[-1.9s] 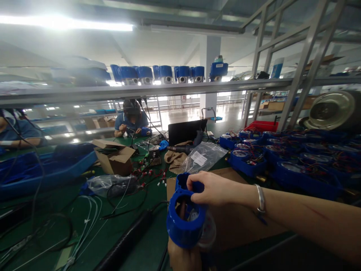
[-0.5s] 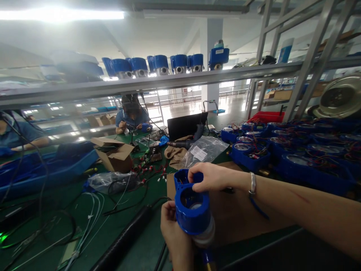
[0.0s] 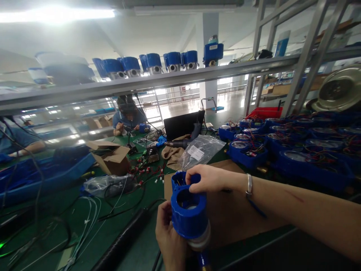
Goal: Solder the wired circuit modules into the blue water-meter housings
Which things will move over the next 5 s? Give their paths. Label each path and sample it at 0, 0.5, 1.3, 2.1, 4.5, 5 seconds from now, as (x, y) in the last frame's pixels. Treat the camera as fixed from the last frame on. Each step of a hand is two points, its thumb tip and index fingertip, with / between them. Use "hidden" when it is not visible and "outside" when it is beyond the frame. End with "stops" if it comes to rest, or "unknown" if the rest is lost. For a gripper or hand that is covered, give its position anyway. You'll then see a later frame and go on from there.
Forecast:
blue water-meter housing: (188, 205) (190, 211) (197, 218) (198, 221) (194, 234) (194, 234)
blue-handled cutting pliers: (254, 205) (254, 205) (254, 205) (254, 205) (254, 205) (266, 193)
left hand: (181, 208)/(175, 205) (171, 219)/(165, 204) (181, 216)/(174, 201) (182, 217)/(173, 200) unknown
right hand: (193, 190)/(190, 188) (192, 196)/(189, 193) (182, 197)/(177, 196) (180, 193)/(180, 196) unknown

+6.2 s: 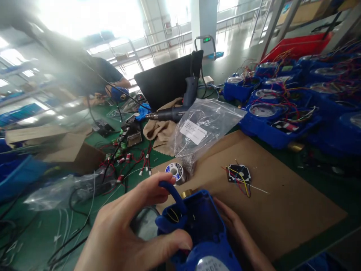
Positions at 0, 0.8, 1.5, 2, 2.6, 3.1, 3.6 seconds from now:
blue water-meter housing: (200, 237) (197, 241) (196, 246) (205, 267) (205, 267) (205, 267) (185, 238)
blue-handled cutting pliers: (174, 209) (175, 210) (246, 270) hidden (273, 196) (288, 200) (288, 200)
black wired circuit module: (239, 174) (239, 174) (239, 174) (239, 174) (237, 163) (235, 144) hidden
left hand: (183, 234)/(171, 182) (190, 230)/(173, 179) unknown
right hand: (222, 206)/(205, 200) (216, 213)/(203, 204) (248, 266)/(225, 207) outside (284, 207)/(277, 175) (281, 231)/(261, 191) outside/(169, 251)

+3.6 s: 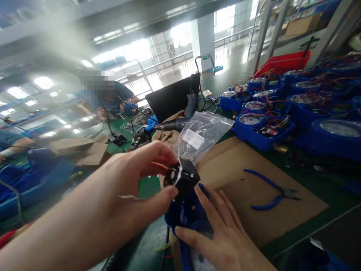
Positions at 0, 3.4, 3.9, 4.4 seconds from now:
blue water-meter housing: (187, 224) (196, 225) (196, 219) (194, 221)
black electric screwdriver: hidden hidden (109, 162) (91, 147)
right hand: (191, 256)/(174, 228) (194, 213)/(192, 199) (192, 209)/(191, 198) (192, 213)/(192, 197)

